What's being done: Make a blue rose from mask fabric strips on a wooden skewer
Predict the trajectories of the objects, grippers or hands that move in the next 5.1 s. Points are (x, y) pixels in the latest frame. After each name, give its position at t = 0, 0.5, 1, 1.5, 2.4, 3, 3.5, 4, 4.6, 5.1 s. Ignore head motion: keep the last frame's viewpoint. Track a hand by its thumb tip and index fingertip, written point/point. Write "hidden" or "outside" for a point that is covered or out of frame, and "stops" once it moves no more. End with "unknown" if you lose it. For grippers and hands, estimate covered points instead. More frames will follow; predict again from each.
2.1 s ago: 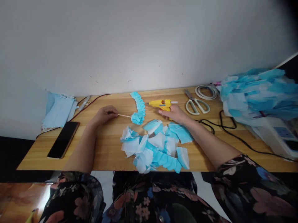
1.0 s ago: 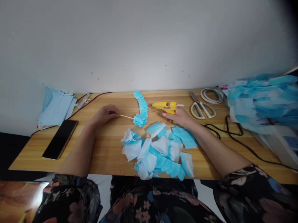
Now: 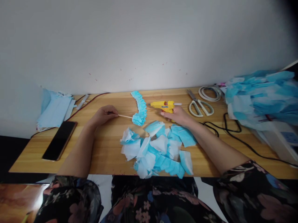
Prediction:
yellow hot glue gun: (165, 105) (166, 106) (166, 106) (167, 106) (167, 107) (167, 107) (166, 107) (166, 107) (165, 109) (159, 114)
right hand: (159, 114)/(161, 114) (160, 113)/(163, 115) (159, 113)/(164, 116) (159, 114)/(163, 116) (159, 114)/(160, 114) (160, 113)/(161, 114) (159, 114)/(162, 115) (159, 114)/(161, 115) (157, 116)/(160, 119) (153, 121)/(153, 120)

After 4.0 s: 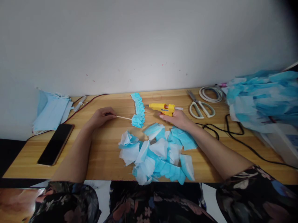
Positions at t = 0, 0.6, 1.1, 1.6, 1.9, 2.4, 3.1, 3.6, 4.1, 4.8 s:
yellow hot glue gun: (166, 108) (165, 111) (158, 116) (157, 116) (157, 116) (159, 115) (161, 115) (159, 112) stops
right hand: (159, 116)/(160, 117) (157, 119)/(159, 121) (153, 123)/(152, 122) (152, 123)/(153, 122) (152, 123)/(153, 122) (153, 122)/(154, 122) (156, 122)/(156, 121) (152, 119)/(158, 122) (152, 118)/(154, 120) (151, 119)/(153, 118)

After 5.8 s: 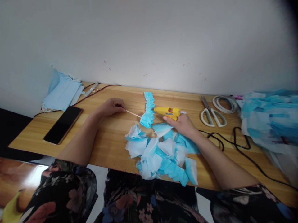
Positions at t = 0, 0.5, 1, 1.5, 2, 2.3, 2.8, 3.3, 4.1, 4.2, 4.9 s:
yellow hot glue gun: (170, 112) (171, 113) (179, 109) (179, 109) (179, 109) (178, 109) (178, 109) (178, 111) (169, 115) stops
wooden skewer with ruffled blue fabric strip: (147, 119) (147, 119) (147, 118) (148, 115) (148, 111) (148, 112) (147, 115) (143, 119) stops
right hand: (164, 117)/(164, 118) (164, 119)/(167, 120) (169, 114)/(170, 118) (170, 114)/(169, 118) (170, 114)/(169, 117) (170, 114)/(168, 116) (171, 114)/(169, 116) (169, 116)/(167, 118) (162, 120)/(161, 120) stops

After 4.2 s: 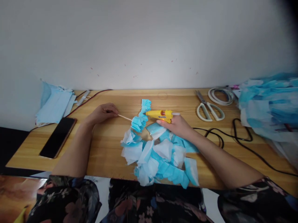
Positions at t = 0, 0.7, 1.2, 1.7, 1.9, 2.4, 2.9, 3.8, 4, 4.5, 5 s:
yellow hot glue gun: (163, 115) (164, 115) (164, 115) (168, 113) (172, 110) (166, 112) (166, 112) (167, 112) (167, 112) (173, 108) (170, 109)
right hand: (156, 121)/(157, 120) (157, 121)/(157, 120) (158, 122)/(161, 122) (162, 121)/(161, 120) (163, 117)/(163, 118) (159, 118)/(158, 117) (159, 118)/(159, 118) (160, 118)/(160, 118) (160, 119)/(162, 121) (164, 114)/(166, 118) (162, 115)/(164, 118)

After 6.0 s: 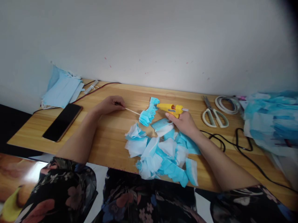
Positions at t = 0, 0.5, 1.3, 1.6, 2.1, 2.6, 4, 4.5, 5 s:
yellow hot glue gun: (174, 109) (174, 109) (176, 109) (175, 111) (182, 107) (181, 108) stops
right hand: (165, 114)/(170, 121) (165, 114)/(169, 121) (168, 115)/(170, 118) (167, 116)/(170, 118) (172, 112)/(172, 115) (172, 113)/(170, 110) (171, 114)/(171, 115) stops

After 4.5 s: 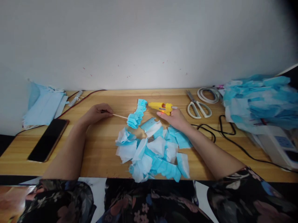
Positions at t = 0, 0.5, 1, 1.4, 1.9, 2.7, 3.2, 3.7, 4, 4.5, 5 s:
yellow hot glue gun: (163, 107) (164, 107) (165, 107) (164, 107) (163, 107) (163, 107) (163, 108) (175, 102) (170, 102) (166, 106) (166, 106)
right hand: (157, 113)/(158, 114) (157, 113)/(158, 114) (157, 112)/(157, 112) (157, 113)/(158, 114) (157, 113)/(158, 114) (156, 113)/(158, 114) (157, 113)/(157, 113) (164, 105)/(161, 103) (161, 106)/(161, 110) (158, 111)/(159, 113) (157, 111)/(158, 113)

